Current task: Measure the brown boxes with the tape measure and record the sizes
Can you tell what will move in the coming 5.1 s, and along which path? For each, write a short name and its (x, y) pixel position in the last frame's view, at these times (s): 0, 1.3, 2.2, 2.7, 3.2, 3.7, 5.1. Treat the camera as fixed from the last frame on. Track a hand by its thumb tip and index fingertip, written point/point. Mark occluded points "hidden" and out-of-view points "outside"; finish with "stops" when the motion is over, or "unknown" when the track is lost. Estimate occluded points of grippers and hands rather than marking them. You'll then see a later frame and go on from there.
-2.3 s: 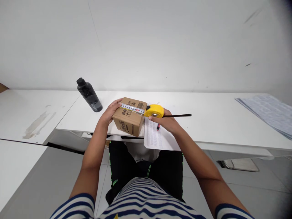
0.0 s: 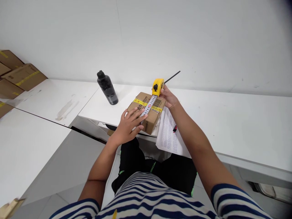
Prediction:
small brown cardboard box with yellow tape: (146, 112) (147, 112) (146, 112) (147, 112) (147, 111) (147, 112) (136, 116)
yellow tape measure: (158, 87) (159, 87) (158, 87) (159, 87) (159, 87) (165, 84) (122, 98)
left hand: (142, 126)/(148, 116) (141, 120)/(145, 112) (141, 120)/(145, 113) (142, 119)/(145, 113) (142, 120)/(145, 113) (142, 120)/(144, 113) (125, 113)/(118, 104)
right hand: (159, 90)/(158, 85) (160, 91)/(158, 86) (160, 91)/(159, 86) (161, 91)/(160, 86) (161, 91)/(160, 86) (167, 89)/(168, 80) (118, 102)/(123, 90)

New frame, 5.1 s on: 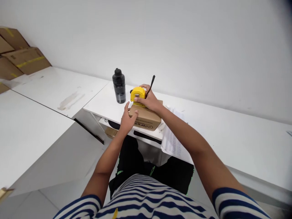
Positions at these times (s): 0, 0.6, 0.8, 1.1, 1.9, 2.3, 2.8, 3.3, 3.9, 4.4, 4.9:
small brown cardboard box with yellow tape: (146, 116) (146, 116) (145, 114) (146, 112) (146, 110) (146, 111) (146, 111) (146, 111) (146, 116) (148, 105) (148, 105)
yellow tape measure: (138, 96) (144, 99) (149, 101) (167, 103) (179, 106) (174, 105) (172, 103) (169, 103) (142, 100) (171, 129) (177, 127)
left hand: (136, 111)/(129, 102) (136, 110)/(131, 100) (136, 110)/(134, 101) (135, 109)/(135, 101) (135, 108)/(134, 100) (136, 108)/(134, 100) (135, 109)/(134, 101) (136, 109)/(135, 101) (138, 110)/(132, 98) (173, 147)/(162, 121) (182, 136)/(172, 114)
right hand: (134, 99)/(139, 88) (140, 105)/(141, 95) (146, 107)/(147, 96) (164, 110)/(166, 99) (177, 113)/(178, 101) (172, 112)/(173, 101) (169, 110)/(171, 99) (167, 110)/(170, 99) (139, 106)/(141, 98) (175, 130)/(165, 126) (192, 124)/(187, 118)

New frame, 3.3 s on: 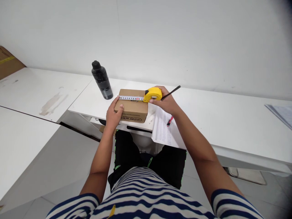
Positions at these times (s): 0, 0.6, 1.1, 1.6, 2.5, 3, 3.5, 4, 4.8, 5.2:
yellow tape measure: (153, 94) (125, 94) (156, 122) (165, 118) (157, 111) stops
red and black pen: (170, 120) (170, 120) (170, 120) (174, 114) (191, 117) (190, 118) (191, 118) (192, 118) stops
left hand: (121, 105)/(119, 96) (123, 106)/(114, 94) (160, 139)/(145, 115) (170, 126)/(159, 105) (165, 116)/(151, 105) stops
right hand: (151, 102)/(154, 90) (123, 101)/(124, 92) (160, 122)/(152, 119) (180, 112)/(175, 107) (176, 114)/(176, 121) (174, 115)/(176, 122) (175, 115)/(176, 122) (175, 115)/(178, 122) stops

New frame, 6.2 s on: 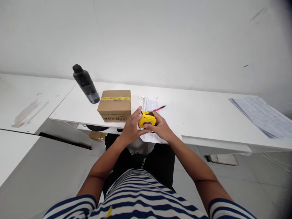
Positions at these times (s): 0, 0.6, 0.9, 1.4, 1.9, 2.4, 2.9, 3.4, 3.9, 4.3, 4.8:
small brown cardboard box with yellow tape: (115, 105) (115, 105) (115, 105) (115, 105) (115, 105) (115, 105) (118, 108) (108, 111) (121, 114) stops
yellow tape measure: (147, 120) (137, 112) (147, 97) (140, 95) (125, 128) (124, 120) (140, 109) (138, 106) (107, 98) (120, 100) (131, 101)
left hand: (150, 133)/(142, 115) (107, 110)/(102, 116) (98, 96)/(96, 102) (106, 102)/(101, 109) (114, 82)/(111, 88) (120, 92)/(117, 97) (135, 103)/(134, 104) (105, 120)/(96, 104) (114, 121)/(106, 107) (114, 122)/(107, 108) (116, 111)/(110, 98)
right hand: (144, 126)/(145, 114) (138, 117)/(136, 104) (147, 100)/(149, 90) (142, 100)/(142, 88) (121, 131)/(120, 122) (117, 121)/(120, 112) (135, 116)/(141, 102) (134, 107)/(140, 98) (105, 100)/(100, 91) (118, 104)/(113, 97) (129, 105)/(125, 97)

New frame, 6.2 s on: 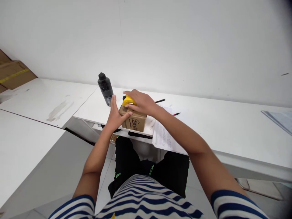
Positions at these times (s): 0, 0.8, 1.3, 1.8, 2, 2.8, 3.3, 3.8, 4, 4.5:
small brown cardboard box with yellow tape: (134, 116) (134, 109) stops
yellow tape measure: (129, 101) (166, 124) (162, 120) (163, 121) (163, 120) (163, 120) (163, 120) (163, 120) (164, 123) (169, 129)
red and black pen: (176, 114) (169, 113) (188, 125) (187, 125) (187, 125) (189, 125) (191, 123) (191, 123) (189, 125) (177, 121)
left hand: (131, 113)/(116, 94) (172, 125)/(166, 114) (167, 120)/(159, 112) (167, 120)/(156, 115) (168, 121)/(157, 115) (167, 119)/(159, 109) (167, 119)/(160, 109) (167, 119)/(160, 109) (169, 123)/(163, 111) (171, 136)/(168, 117)
right hand: (127, 105)/(123, 93) (177, 113)/(175, 110) (178, 118)/(176, 126) (175, 121)/(179, 128) (175, 121)/(180, 128) (176, 121)/(179, 128) (178, 120)/(180, 127) (178, 120)/(180, 127) (181, 118)/(179, 120) (169, 138)/(168, 120)

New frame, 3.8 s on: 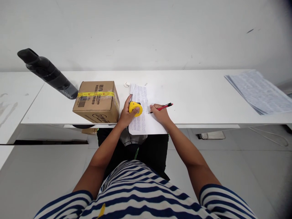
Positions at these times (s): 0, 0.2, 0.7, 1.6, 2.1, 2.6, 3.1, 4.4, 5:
small brown cardboard box with yellow tape: (97, 102) (97, 102) (97, 102) (97, 102) (97, 102) (97, 102) (97, 102) (94, 108) (83, 108)
yellow tape measure: (135, 109) (137, 111) (136, 124) (124, 118) (134, 95) (120, 96) (96, 145) (132, 109) (132, 104)
red and black pen: (162, 108) (160, 109) (136, 121) (136, 121) (136, 121) (136, 121) (136, 121) hidden hidden
left hand: (138, 108)/(131, 96) (141, 111)/(134, 98) (140, 131)/(132, 112) (52, 115)/(60, 119) (79, 96)/(82, 101) (79, 97)/(75, 106) (92, 66)/(91, 74) (91, 104)/(96, 90) (42, 114)/(70, 104)
right hand: (151, 105)/(153, 112) (154, 102)/(152, 104) (137, 136)/(135, 112) (125, 121)/(124, 112) (133, 98)/(132, 86) (121, 98)/(117, 87) (90, 148)/(84, 145) (134, 114)/(151, 109) (137, 99)/(138, 99)

